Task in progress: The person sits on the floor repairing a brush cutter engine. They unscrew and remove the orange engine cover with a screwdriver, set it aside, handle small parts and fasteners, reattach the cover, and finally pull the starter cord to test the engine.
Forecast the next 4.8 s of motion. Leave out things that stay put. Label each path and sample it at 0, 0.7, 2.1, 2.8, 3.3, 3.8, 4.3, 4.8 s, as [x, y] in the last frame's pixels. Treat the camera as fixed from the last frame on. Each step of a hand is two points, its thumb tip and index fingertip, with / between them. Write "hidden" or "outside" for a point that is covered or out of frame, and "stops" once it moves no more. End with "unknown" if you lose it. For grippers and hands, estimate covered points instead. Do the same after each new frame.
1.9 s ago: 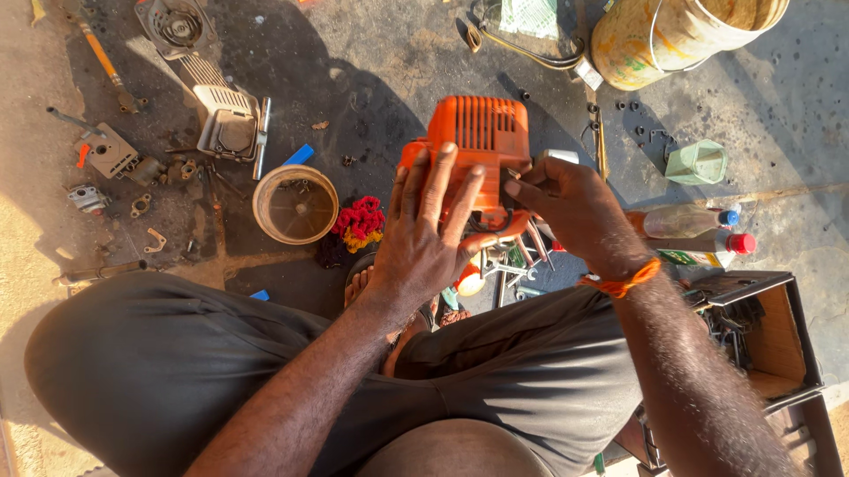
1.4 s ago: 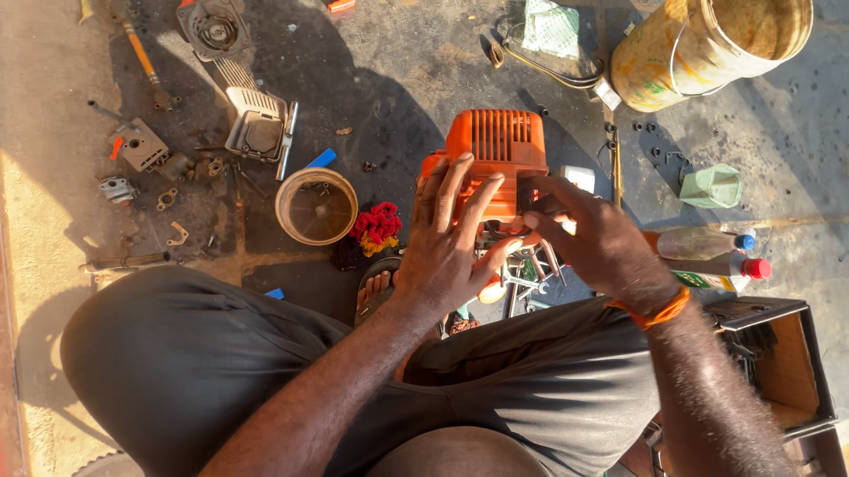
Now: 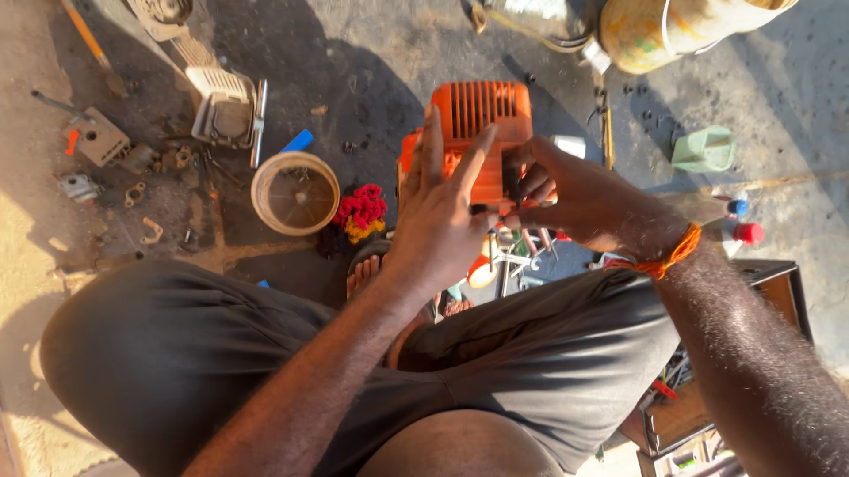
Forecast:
orange brush cutter engine with yellow fuel tank: [471, 156] [471, 156] [471, 156] [452, 160] [432, 159] [427, 163] [487, 172] [482, 179]
left hand: [496, 218]/[486, 127] [477, 209]/[469, 123] [487, 208]/[476, 128] [426, 146]/[383, 111] [402, 150]/[365, 127] [372, 141]/[375, 124] [378, 138]/[424, 134] [379, 147]/[404, 156]
right hand: [512, 221]/[516, 164] [515, 176]/[526, 112] [515, 173]/[509, 134] [523, 202]/[511, 195] [514, 200]/[484, 195] [512, 197]/[475, 190] [604, 206]/[552, 176] [551, 218]/[565, 180]

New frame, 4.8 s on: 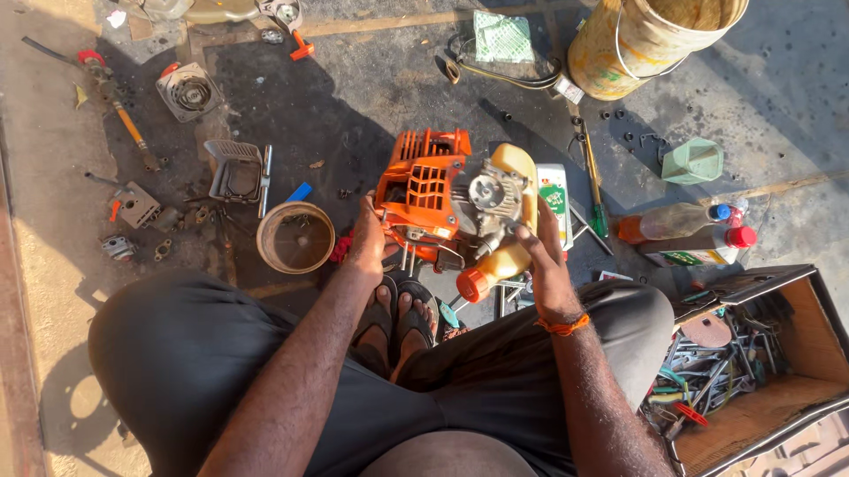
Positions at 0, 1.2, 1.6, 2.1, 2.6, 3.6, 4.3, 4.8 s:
orange brush cutter engine with yellow fuel tank: [458, 205] [452, 207] [452, 206] [452, 203] [412, 188] [402, 187] stops
left hand: [367, 188]/[394, 195] [388, 178]/[391, 183] [352, 175]/[389, 189] [362, 173]/[412, 184] [324, 156]/[370, 175] [271, 77]/[288, 67] [179, 307]/[240, 292] [172, 267]/[253, 265]
right hand: [524, 234]/[539, 200] [524, 195]/[491, 190] [538, 191]/[499, 188] [531, 190]/[495, 187] [491, 176]/[456, 172] [438, 356]/[470, 340] [520, 252]/[538, 233] [495, 196]/[500, 177]

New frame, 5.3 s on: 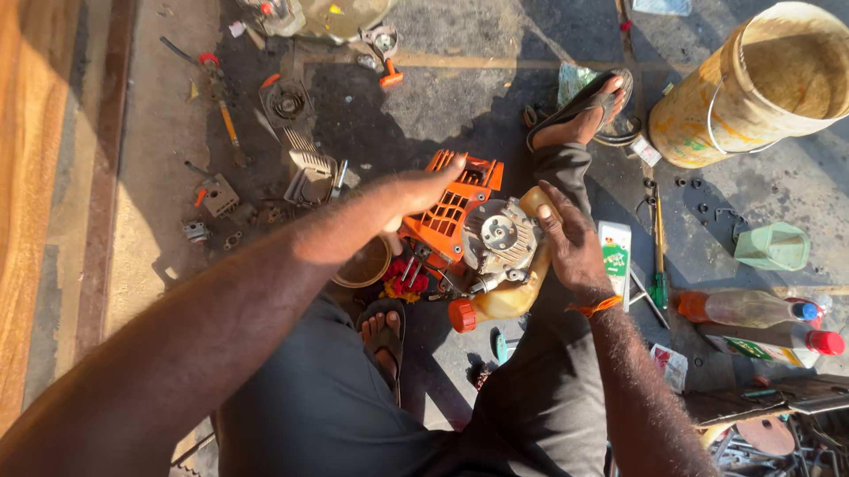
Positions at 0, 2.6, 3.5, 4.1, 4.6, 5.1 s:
grey recoil starter with orange pull handle: [285, 102] [242, 105] [607, 302] [498, 232] [487, 246] [479, 248]
left hand: [457, 152]/[440, 177] [229, 130]/[249, 121] [505, 307]/[515, 254] [476, 229]/[451, 233] [466, 229]/[451, 230] [407, 213]/[392, 225]
right hand: [541, 212]/[545, 184] [612, 284]/[627, 288] [597, 310]/[605, 253] [484, 268]/[493, 188] [469, 170]/[495, 144] [442, 185]/[471, 161]

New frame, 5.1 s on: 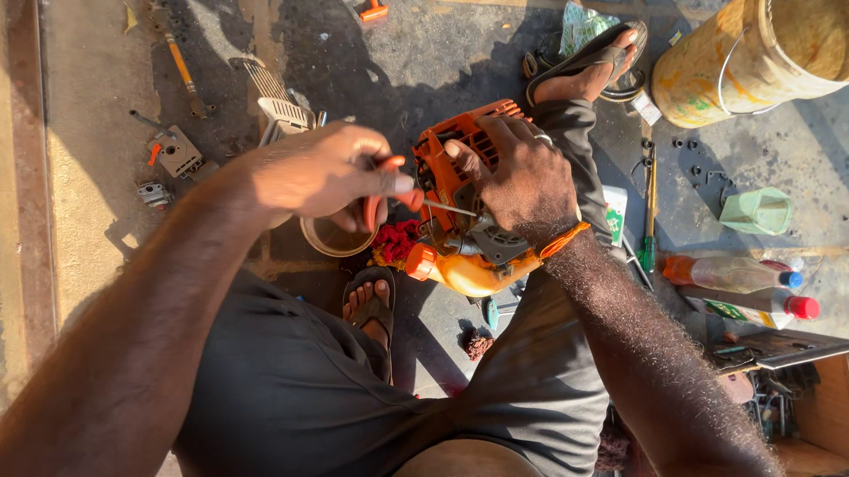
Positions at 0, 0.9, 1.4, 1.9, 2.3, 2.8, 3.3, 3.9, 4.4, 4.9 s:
grey recoil starter with orange pull handle: [496, 228] [493, 227] [503, 215] [508, 210] [509, 209] [508, 208] [510, 205] [489, 209] [484, 222] [500, 202]
left hand: [413, 186]/[394, 198] [459, 216]/[447, 202] [463, 213]/[449, 202] [468, 216]/[449, 203] [471, 215]/[449, 201] [473, 215]/[444, 201] [461, 217]/[438, 197] [431, 180]/[398, 200] [434, 132]/[395, 135] [205, 230]/[236, 248]
right hand: [452, 152]/[482, 123] [461, 129]/[494, 131] [490, 154]/[503, 126] [510, 249]/[514, 162] [510, 247]/[516, 162] [509, 245]/[519, 162] [546, 147]/[543, 116] [461, 124]/[491, 114] [460, 118]/[489, 115] [490, 105]/[513, 100]

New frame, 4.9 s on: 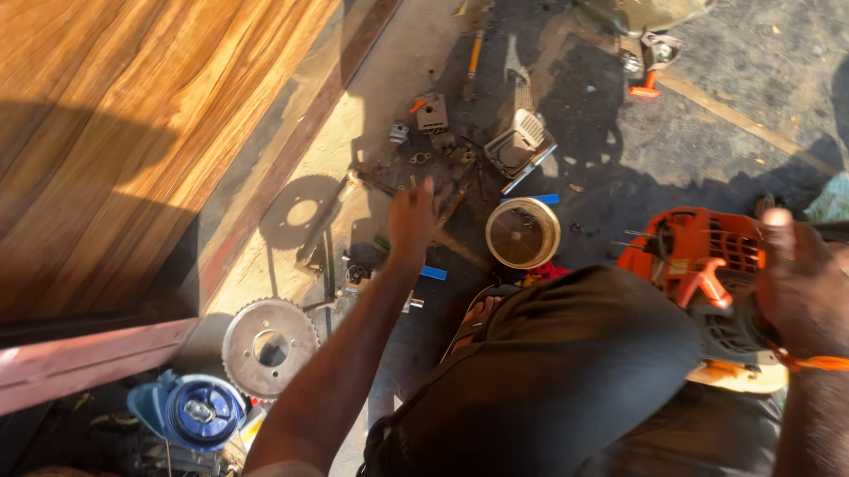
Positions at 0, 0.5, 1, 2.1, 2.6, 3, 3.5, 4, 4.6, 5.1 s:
handful of small metal screws: hidden hidden hidden [367, 203] [391, 234] [441, 208] outside [826, 372] [825, 348] [824, 267]
small metal screw: hidden hidden hidden hidden hidden hidden hidden hidden outside [796, 351]
left hand: [429, 181]/[434, 208] [425, 257]/[421, 259] [399, 206]/[381, 192] [395, 211]/[378, 198] [389, 217]/[394, 218] [448, 198]/[466, 188] outside outside outside/[842, 271] outside
right hand: [760, 227]/[773, 235] [776, 399]/[800, 404] [762, 419]/[794, 431] [760, 420]/[812, 439] [754, 428]/[801, 445] [731, 439]/[785, 457] [713, 430]/[766, 447] [816, 447]/outside [834, 363]/outside [799, 368]/[817, 354]

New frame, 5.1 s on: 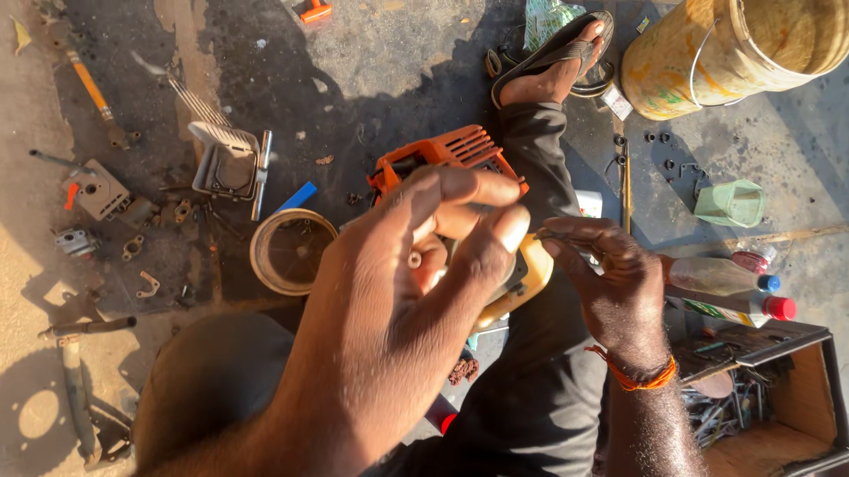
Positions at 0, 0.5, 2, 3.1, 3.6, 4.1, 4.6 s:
handful of small metal screws: [417, 260] [432, 206] hidden [476, 162] [433, 169] [476, 161] hidden
left hand: [514, 233]/[515, 211] [530, 180]/[526, 169] [520, 121]/[497, 116] [466, 163]/[479, 132] [433, 170]/[422, 88] [473, 165]/[468, 159] [432, 120]/[346, 54]
right hand: [547, 249]/[552, 229] [518, 246]/[517, 207] [517, 170]/[509, 152] [489, 175]/[491, 159] [453, 228]/[424, 184] [483, 198]/[482, 164] [471, 212]/[466, 186]

